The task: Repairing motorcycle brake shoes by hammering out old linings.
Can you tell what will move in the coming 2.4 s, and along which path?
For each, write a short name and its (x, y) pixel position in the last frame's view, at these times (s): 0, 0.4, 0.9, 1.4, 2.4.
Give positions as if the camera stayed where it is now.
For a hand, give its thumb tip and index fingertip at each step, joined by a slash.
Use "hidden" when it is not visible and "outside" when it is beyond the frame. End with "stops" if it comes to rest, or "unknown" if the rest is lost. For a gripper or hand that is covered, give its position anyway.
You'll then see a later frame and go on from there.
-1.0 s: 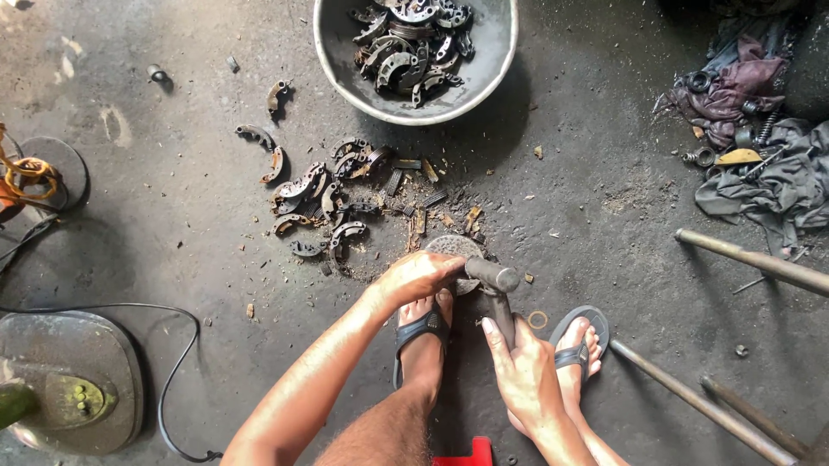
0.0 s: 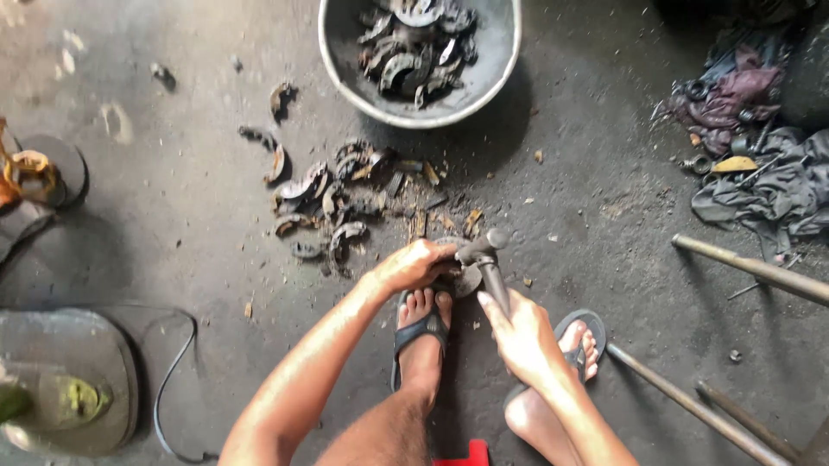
metal hammer: (491, 269) (496, 280) (488, 282) (491, 286) (489, 303)
curved metal brake shoe: (446, 267) (433, 266) (446, 278) (454, 276) (451, 283)
left hand: (452, 271)/(464, 253) (438, 265)/(441, 250) (451, 278)/(462, 267) (451, 276)/(456, 272) (442, 280)/(468, 269)
right hand: (482, 297)/(497, 311) (487, 308)/(496, 330) (481, 314)/(492, 327) (482, 316)/(494, 326) (479, 329)/(491, 332)

